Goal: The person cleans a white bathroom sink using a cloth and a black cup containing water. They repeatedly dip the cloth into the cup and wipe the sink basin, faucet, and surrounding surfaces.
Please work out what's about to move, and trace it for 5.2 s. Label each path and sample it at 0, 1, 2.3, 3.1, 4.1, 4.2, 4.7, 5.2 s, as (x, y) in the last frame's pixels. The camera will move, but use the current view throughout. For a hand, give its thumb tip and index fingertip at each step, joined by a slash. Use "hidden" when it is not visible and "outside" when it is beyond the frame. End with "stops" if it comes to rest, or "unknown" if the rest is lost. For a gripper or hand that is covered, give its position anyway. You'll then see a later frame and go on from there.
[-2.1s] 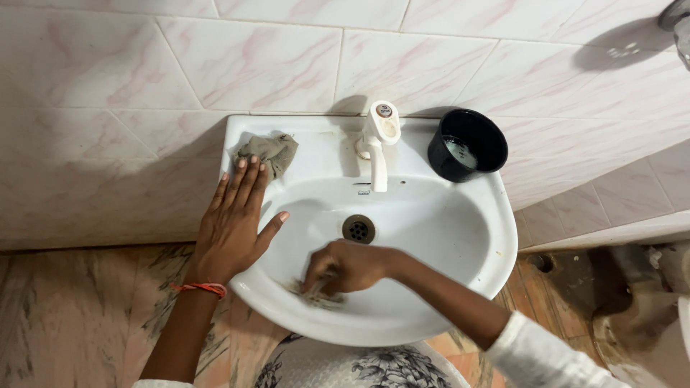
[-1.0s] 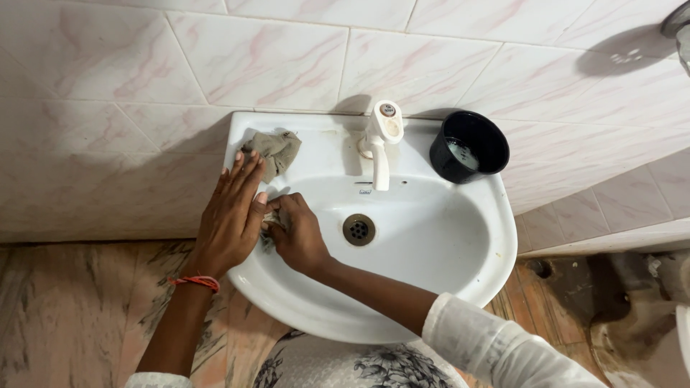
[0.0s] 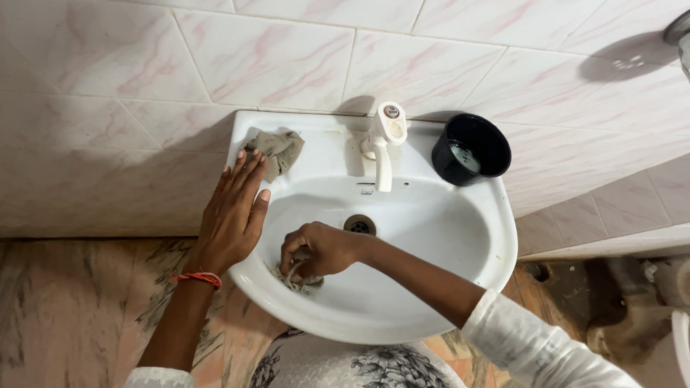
small pale grey-beige wiping rag: (299, 275) (278, 212) (312, 282) (282, 192) (288, 201) (284, 203) (301, 206) (371, 171)
left hand: (265, 191)/(262, 158) (265, 191)/(262, 159) (271, 195)/(264, 160) (272, 177)/(267, 142) (275, 176)/(269, 141) (275, 177)/(269, 141) (275, 178)/(268, 141) (313, 176)/(307, 134)
right hand: (299, 278)/(287, 272) (278, 224)/(276, 209) (318, 289)/(301, 278) (292, 206)/(284, 183) (302, 218)/(286, 209) (293, 218)/(282, 211) (314, 220)/(301, 211) (384, 194)/(374, 171)

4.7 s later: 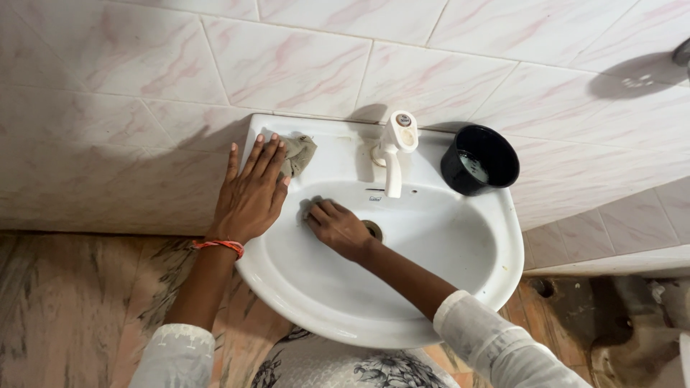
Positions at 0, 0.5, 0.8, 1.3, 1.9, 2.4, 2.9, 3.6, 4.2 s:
small pale grey-beige wiping rag: (309, 209) (382, 176) (478, 143) (485, 148) (493, 153) (404, 224) (296, 234) (288, 242) (289, 247)
left hand: (286, 180)/(281, 144) (324, 180)/(319, 139) (370, 177)/(368, 139) (364, 176)/(359, 141) (350, 173)/(345, 136) (317, 183)/(317, 144) (312, 186)/(311, 147) stops
right hand: (322, 223)/(309, 213) (394, 200)/(385, 177) (489, 150)/(488, 129) (470, 167)/(455, 156) (508, 142)/(504, 134) (416, 219)/(403, 197) (293, 237)/(297, 231) (289, 253)/(280, 231) (290, 257)/(286, 242)

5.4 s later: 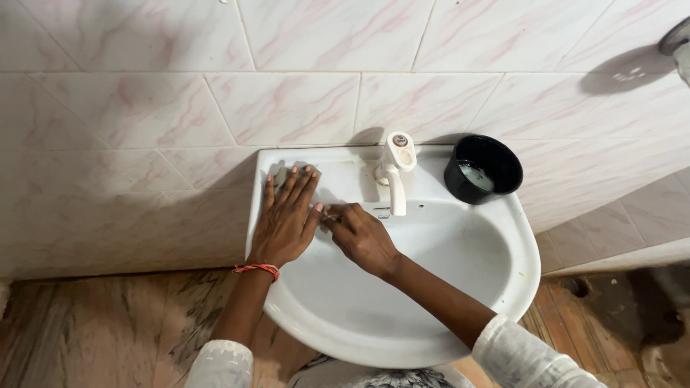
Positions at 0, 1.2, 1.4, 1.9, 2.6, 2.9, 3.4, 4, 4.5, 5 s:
small pale grey-beige wiping rag: (327, 217) (338, 216) (326, 216) (321, 243) (319, 230) (319, 219) (360, 293) (336, 268) (359, 288) (397, 298)
right hand: (335, 232)/(323, 218) (355, 227)/(345, 218) (337, 234)/(327, 223) (330, 261)/(318, 253) (328, 242)/(310, 230) (319, 243)/(305, 232) (368, 302)/(355, 297) (332, 278)/(329, 270) (352, 292)/(345, 283) (388, 305)/(381, 299)

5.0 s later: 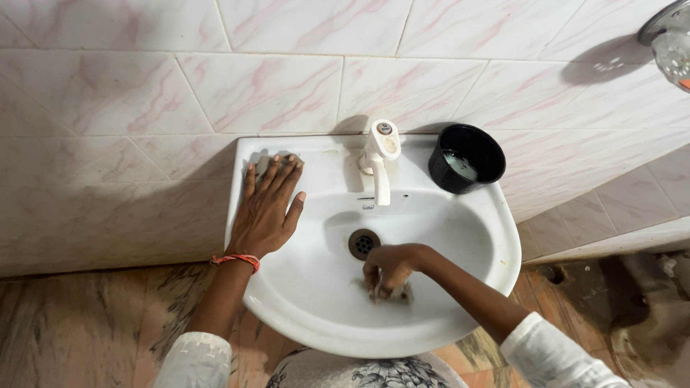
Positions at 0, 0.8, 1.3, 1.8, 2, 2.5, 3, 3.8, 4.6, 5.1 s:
small pale grey-beige wiping rag: (388, 291) (348, 288) (414, 285) (433, 266) (414, 220) (402, 261) (411, 268) (480, 232) (392, 198) (367, 199)
left hand: (302, 195)/(299, 164) (302, 194)/(298, 162) (301, 190)/(297, 158) (333, 214)/(329, 175) (351, 221)/(341, 171) stops
right hand: (379, 299)/(371, 292) (352, 300)/(349, 293) (414, 286)/(424, 290) (439, 277)/(438, 269) (422, 234)/(412, 226) (405, 270)/(408, 263) (410, 268)/(409, 260) (455, 241)/(454, 230) (400, 217)/(396, 210) (390, 213)/(378, 200)

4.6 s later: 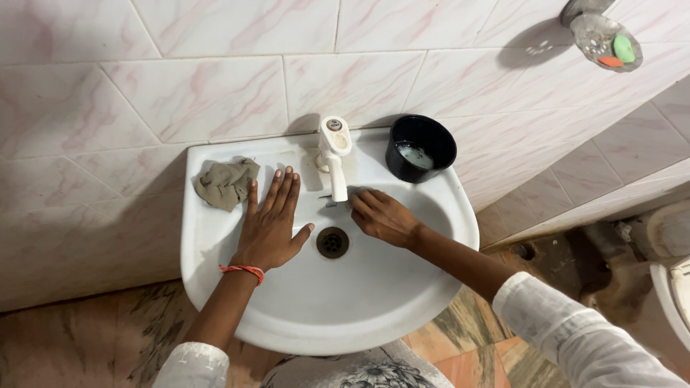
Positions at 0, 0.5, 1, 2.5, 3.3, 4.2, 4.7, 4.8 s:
small pale grey-beige wiping rag: (356, 196) (331, 200) (317, 203) (298, 210) (274, 216) (308, 210) (278, 212) (290, 212)
left hand: (311, 227)/(295, 176) (312, 236)/(295, 177) (311, 236)/(295, 177) (271, 249)/(233, 200) stops
right hand: (366, 214)/(362, 207) (355, 211)/(342, 200) (346, 223)/(325, 209) (330, 225)/(298, 215) (304, 232)/(271, 222) (339, 220)/(308, 210) (311, 224)/(279, 213) (320, 222)/(288, 211)

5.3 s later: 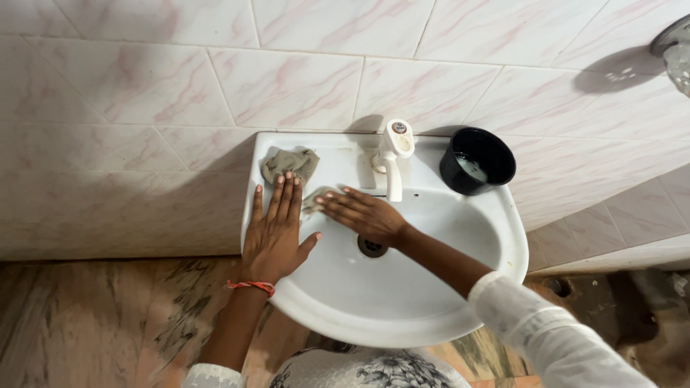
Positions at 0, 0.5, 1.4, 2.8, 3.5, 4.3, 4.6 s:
small pale grey-beige wiping rag: (317, 200) (312, 197) (332, 202) (331, 204) (330, 206) (333, 205) (311, 214)
right hand: (348, 217)/(321, 205) (334, 223)/(307, 206) (357, 221)/(333, 206) (357, 222)/(334, 208) (356, 223)/(333, 210) (354, 218)/(336, 204) (326, 229)/(316, 209)

